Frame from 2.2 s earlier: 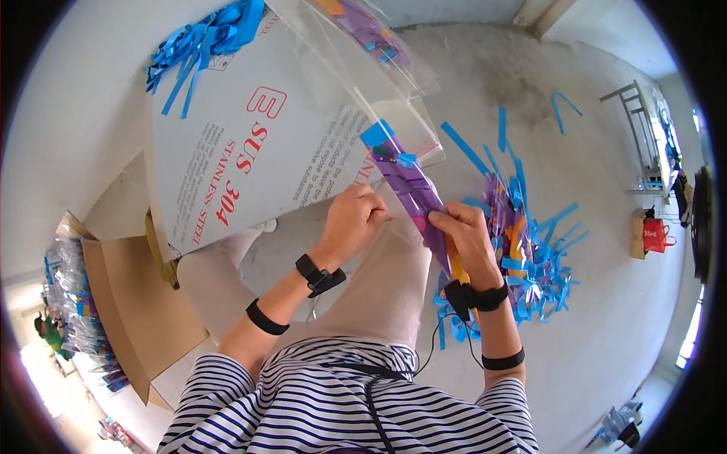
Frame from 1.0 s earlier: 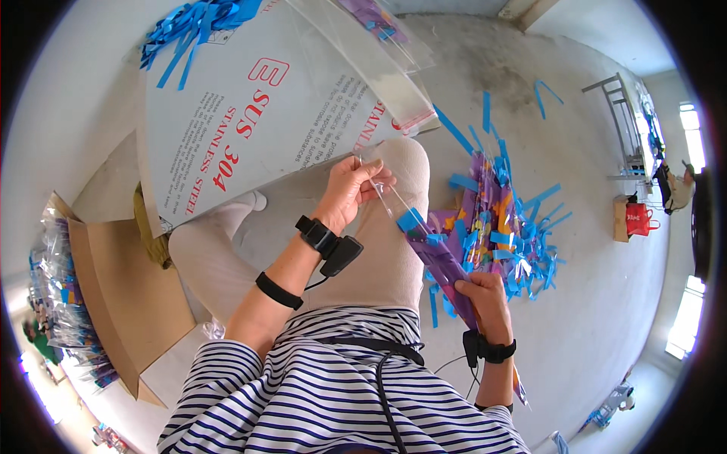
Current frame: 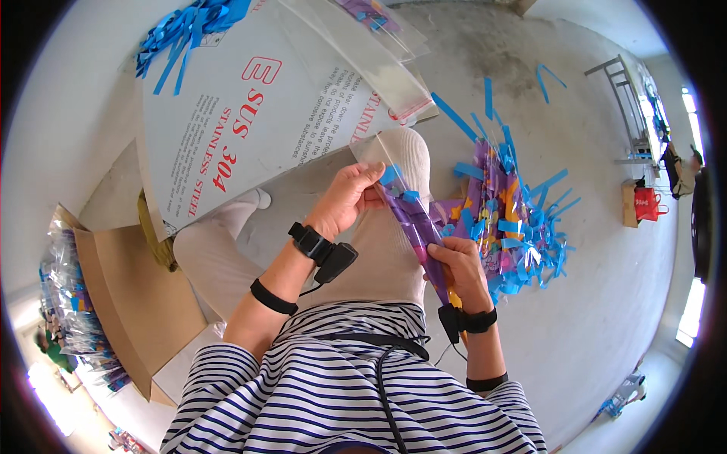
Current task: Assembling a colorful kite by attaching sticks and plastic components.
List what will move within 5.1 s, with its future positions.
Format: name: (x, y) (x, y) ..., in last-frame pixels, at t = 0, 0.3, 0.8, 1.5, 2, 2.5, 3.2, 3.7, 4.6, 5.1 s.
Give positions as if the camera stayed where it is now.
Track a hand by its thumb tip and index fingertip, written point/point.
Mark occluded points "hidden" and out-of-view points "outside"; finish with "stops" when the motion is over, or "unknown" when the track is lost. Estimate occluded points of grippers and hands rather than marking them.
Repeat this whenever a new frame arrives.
folded purple kite in clear plastic sleeve: (432, 252) (426, 246) (415, 230) (373, 177) (349, 167) (311, 143) (187, 126) (187, 158) (183, 154) (176, 143)
left hand: (381, 167)/(389, 174) (398, 199)/(402, 193) (407, 207)/(408, 199) (385, 204)/(387, 196) (353, 162)/(362, 159) (335, 154)/(344, 151) (272, 169)/(280, 163) (239, 162)/(243, 159) (245, 167)/(246, 165) (243, 168)/(248, 171)
right hand: (432, 245)/(428, 255) (424, 235)/(421, 245) (414, 224)/(433, 204) (402, 245)/(399, 247) (386, 240)/(383, 242) (412, 265)/(406, 273) (325, 211)/(331, 226) (274, 190)/(278, 194) (271, 186)/(278, 187) (267, 180)/(270, 183)

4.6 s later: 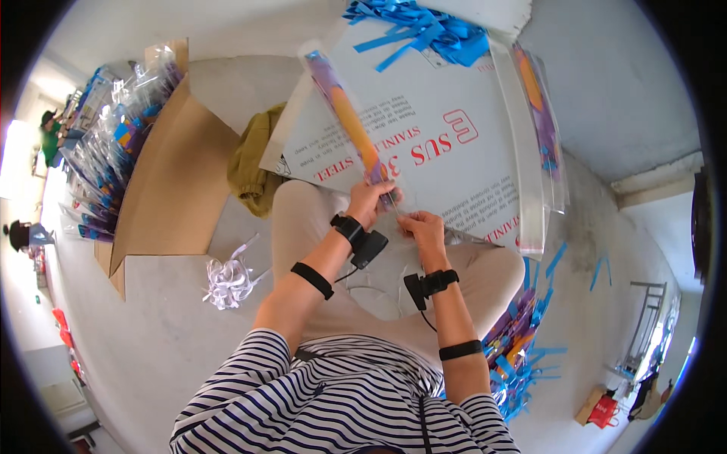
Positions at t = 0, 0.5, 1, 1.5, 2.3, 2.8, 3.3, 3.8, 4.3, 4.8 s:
folded purple kite in clear plastic sleeve: (351, 123) (352, 108) (356, 106) (361, 110) (361, 112) (363, 114) (361, 110) (363, 110) stops
left hand: (392, 182)/(391, 181) (393, 183)/(392, 187) (401, 194)/(408, 170) (405, 196)/(412, 171) (405, 196)/(412, 171) (404, 196)/(412, 170) (405, 196)/(413, 170) (406, 197)/(414, 171) (401, 194)/(409, 173) (401, 227)/(400, 220)
right hand: (401, 216)/(402, 220) (397, 206)/(398, 210) (420, 199)/(422, 198) (429, 209)/(424, 209) (430, 214)/(428, 214) (429, 214)/(422, 210) (421, 218)/(418, 216) (430, 238)/(427, 239) (421, 258)/(421, 253) (416, 252)/(414, 246)

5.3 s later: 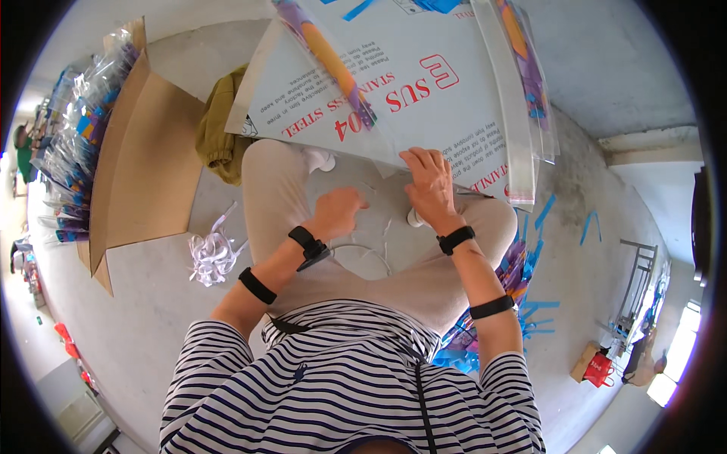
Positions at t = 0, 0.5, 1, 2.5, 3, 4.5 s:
folded purple kite in clear plastic sleeve: (328, 62) (334, 60) (335, 64) (334, 61) (336, 62) (535, 57)
left hand: (360, 221)/(365, 203) (356, 217)/(367, 199) (386, 175)/(386, 168) (382, 194)/(398, 155) (369, 196)/(368, 165) (501, 87)/(498, 88)
right hand: (416, 183)/(408, 158) (407, 166)/(391, 149) (413, 165)/(397, 148) (407, 144)/(416, 140) (403, 142)/(407, 141) (548, 163)/(541, 161)

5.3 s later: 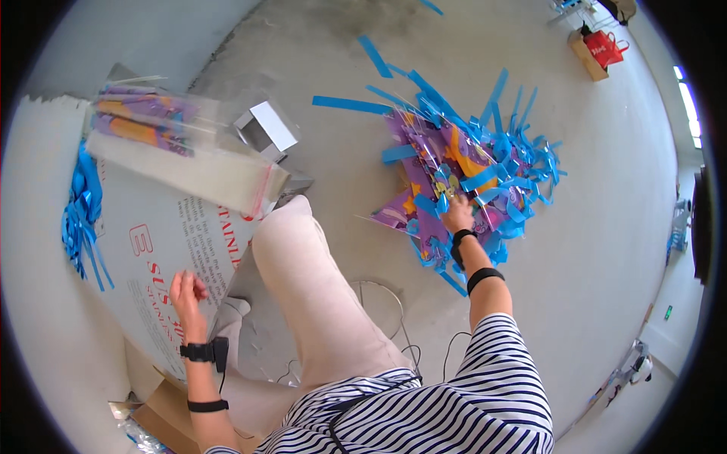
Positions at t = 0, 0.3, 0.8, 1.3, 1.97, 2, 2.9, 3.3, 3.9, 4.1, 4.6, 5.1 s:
purple cartoon kite with blue tails: (460, 165) (460, 165) (459, 149) (465, 194) (450, 237) (449, 239) (455, 204) (465, 173) (340, 208) (295, 229) (247, 184) (137, 333)
left hand: (187, 271)/(194, 281) (169, 299)/(178, 316) (177, 338)/(184, 347) (177, 312)/(183, 319) (370, 217)/(369, 215) (368, 216)/(368, 216) (336, 212)/(331, 195) (315, 240)/(312, 208) (149, 386)/(136, 359) (133, 400)/(105, 359) (120, 402)/(80, 345) (115, 429)/(86, 397)
right hand: (442, 213)/(448, 198) (448, 167)/(450, 151) (430, 126)/(437, 121) (412, 183)/(411, 174) (380, 247)/(379, 240) (380, 249)/(379, 241) (500, 250)/(498, 246) (566, 254)/(567, 254) (563, 332)/(563, 339) (535, 364)/(533, 380) (532, 410)/(547, 403) outside

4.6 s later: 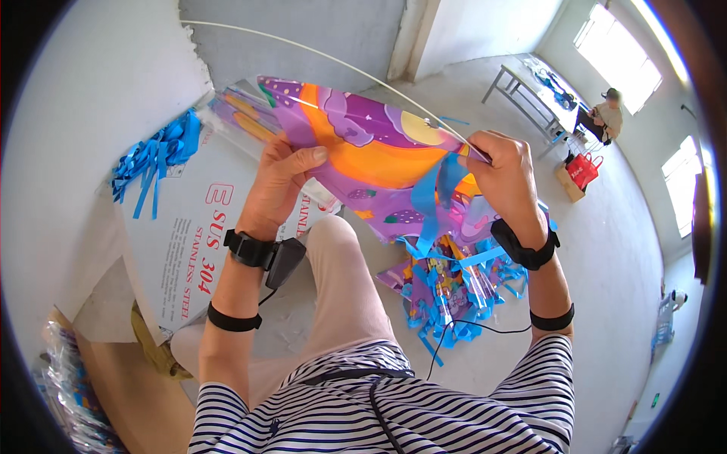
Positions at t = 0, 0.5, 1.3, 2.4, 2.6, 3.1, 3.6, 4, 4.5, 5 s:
purple cartoon kite with blue tails: (375, 153) (247, 192) (98, 165) (182, 286) (183, 290) (187, 291) (190, 292) (192, 297) (205, 293) (197, 294)
left hand: (320, 147)/(324, 123) (195, 197)/(193, 167) (233, 259)/(233, 247) (235, 397)/(241, 391) (237, 404)/(242, 400) (232, 411)/(238, 408) (233, 416)/(239, 413) (256, 428)/(260, 424) (200, 394)/(198, 396) (177, 338)/(176, 343)
right hand: (467, 159)/(468, 153) (372, 154)/(372, 157) (88, 74)/(92, 59) (217, 276)/(205, 269) (223, 270)/(214, 263) (256, 240)/(258, 227) (278, 258)/(283, 247) (288, 254)/(292, 241) (288, 253)/(295, 245) (254, 282)/(248, 272)

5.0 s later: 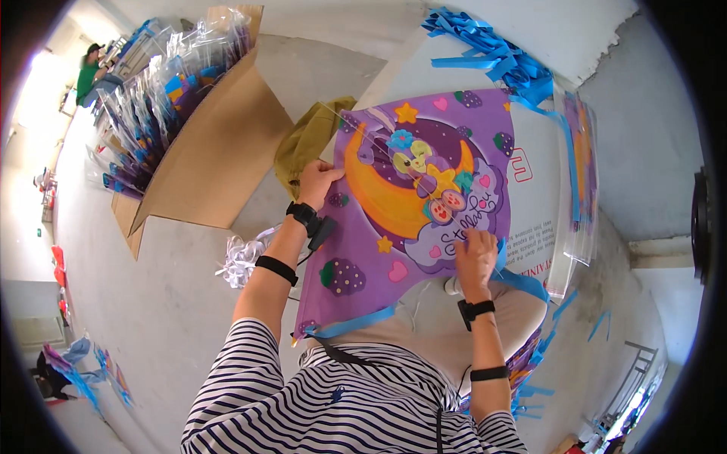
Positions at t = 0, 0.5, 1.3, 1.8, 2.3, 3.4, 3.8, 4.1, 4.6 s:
left hand: (341, 172)/(332, 171) (340, 187)/(332, 185) (337, 188)/(332, 187) (336, 188)/(331, 187) (328, 203)/(325, 206) (439, 210)/(446, 206) (441, 208)/(448, 204) (444, 210)/(456, 208) (418, 194)/(422, 187)
right hand: (456, 244)/(466, 235) (448, 226)/(450, 220) (453, 224)/(458, 221) (452, 223)/(458, 220) (499, 238)/(509, 240) (515, 275)/(507, 279) (518, 274)/(513, 280) (545, 272)/(540, 280) (468, 237)/(474, 232)

